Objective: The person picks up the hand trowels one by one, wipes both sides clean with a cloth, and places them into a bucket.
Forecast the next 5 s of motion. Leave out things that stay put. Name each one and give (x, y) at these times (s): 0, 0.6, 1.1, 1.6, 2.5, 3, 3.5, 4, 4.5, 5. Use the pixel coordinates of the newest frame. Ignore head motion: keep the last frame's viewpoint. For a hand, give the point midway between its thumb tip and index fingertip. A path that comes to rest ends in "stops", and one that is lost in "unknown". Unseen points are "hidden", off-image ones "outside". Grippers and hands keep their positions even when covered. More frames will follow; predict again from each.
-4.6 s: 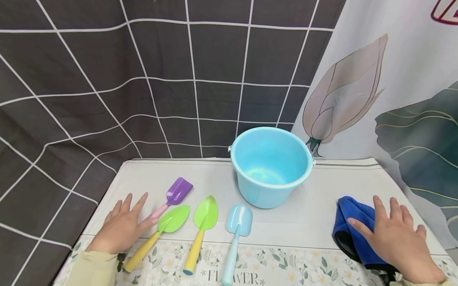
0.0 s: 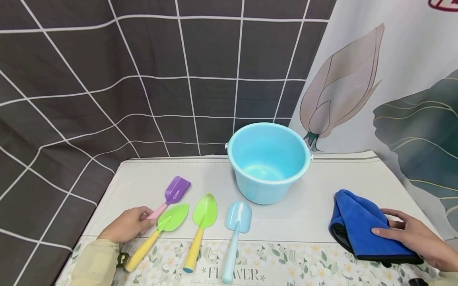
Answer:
purple trowel with pink handle: (167, 203) (167, 203) (167, 202) (166, 201) (165, 198) (168, 197) (172, 197) (177, 202) (185, 205) (197, 212)
blue cloth with black trim: (365, 228) (363, 228) (363, 227) (364, 224) (372, 214) (380, 203) (389, 199) (391, 199) (394, 199) (389, 197)
left hand: (156, 220) (156, 215) (156, 216) (155, 213) (150, 207) (152, 208) (157, 208) (160, 213) (168, 216) (179, 224)
right hand: (384, 223) (378, 223) (376, 220) (377, 212) (390, 205) (402, 198) (413, 198) (414, 203) stops

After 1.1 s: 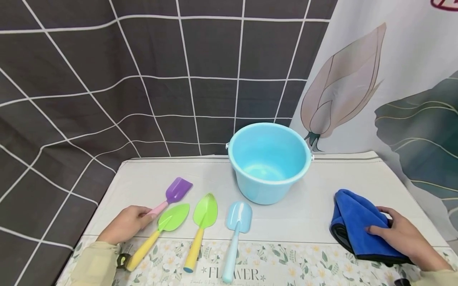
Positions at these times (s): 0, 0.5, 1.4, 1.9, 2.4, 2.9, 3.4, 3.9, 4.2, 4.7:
purple trowel with pink handle: (167, 202) (167, 201) (165, 197) (168, 197) (173, 197) (177, 202) (186, 205) (197, 212) (204, 215) (215, 220)
blue cloth with black trim: (364, 227) (365, 225) (373, 215) (382, 204) (390, 200) (393, 200) (395, 200) (391, 198) (377, 200) (356, 207)
left hand: (157, 216) (155, 212) (150, 207) (153, 208) (157, 208) (161, 213) (168, 215) (179, 224) (186, 225) (198, 229)
right hand: (377, 221) (378, 213) (391, 206) (403, 198) (414, 198) (416, 204) (417, 208) (417, 205) (403, 208) (377, 213)

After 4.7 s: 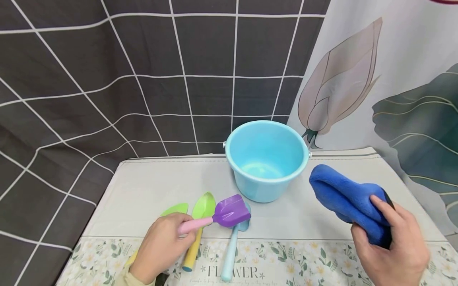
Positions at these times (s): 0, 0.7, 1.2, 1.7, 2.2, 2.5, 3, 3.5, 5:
purple trowel with pink handle: (213, 219) (229, 226) (239, 230) (241, 231) (231, 231) (231, 230) (233, 230) (236, 230) (243, 229)
blue cloth with black trim: (351, 203) (316, 208) (291, 214) (277, 219) (271, 221) (266, 225) (265, 224) (269, 222) (288, 213)
left hand: (196, 228) (211, 235) (224, 237) (231, 235) stops
right hand: (374, 210) (336, 216) (310, 221) (291, 223) (280, 228) (267, 239) (268, 235) (273, 233) (297, 222)

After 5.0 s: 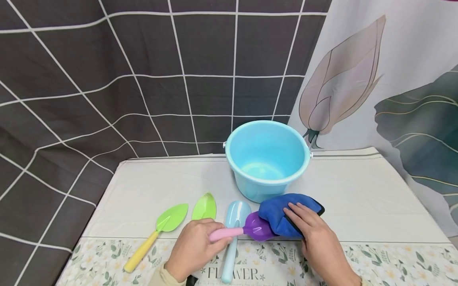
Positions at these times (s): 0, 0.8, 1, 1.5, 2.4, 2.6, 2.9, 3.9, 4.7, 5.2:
purple trowel with pink handle: (243, 230) (243, 230) (244, 229) (243, 228) (232, 229) (234, 229) (235, 230) (237, 230) (242, 229) (245, 230)
blue cloth with black trim: (289, 214) (288, 213) (286, 213) (278, 216) (268, 223) (268, 223) (269, 224) (271, 223) (276, 221) (281, 219)
right hand: (298, 224) (303, 222) (299, 223) (290, 228) (272, 238) (271, 237) (273, 237) (275, 234) (281, 233) (288, 229)

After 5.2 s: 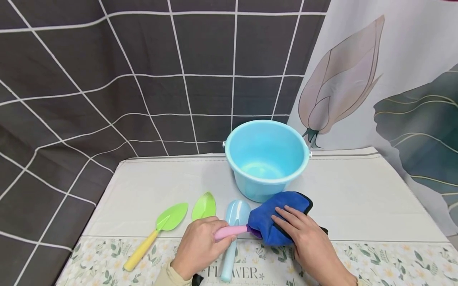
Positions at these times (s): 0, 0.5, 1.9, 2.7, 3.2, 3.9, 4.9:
blue cloth with black trim: (280, 218) (283, 216) (291, 208) (291, 207) (293, 205) (295, 204) (274, 217)
right hand: (288, 228) (291, 226) (303, 216) (305, 215) (307, 214) (309, 214) (285, 230)

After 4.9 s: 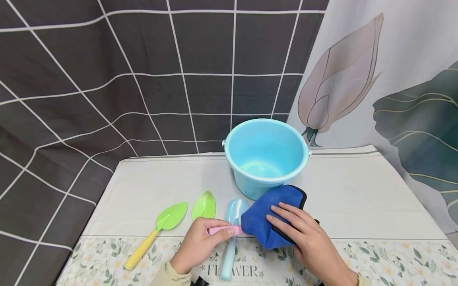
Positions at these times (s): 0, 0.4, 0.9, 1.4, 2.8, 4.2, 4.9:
purple trowel with pink handle: (239, 230) (236, 229) (236, 227) (236, 226) (245, 224) (245, 222) (233, 228)
blue cloth with black trim: (274, 215) (270, 219) (270, 220) (270, 219) (278, 215) (284, 209) (269, 221)
left hand: (239, 231) (237, 228) (237, 227) (235, 226) (232, 225) (230, 224) (238, 228)
right hand: (285, 229) (279, 234) (276, 236) (276, 235) (287, 225) (299, 217) (282, 231)

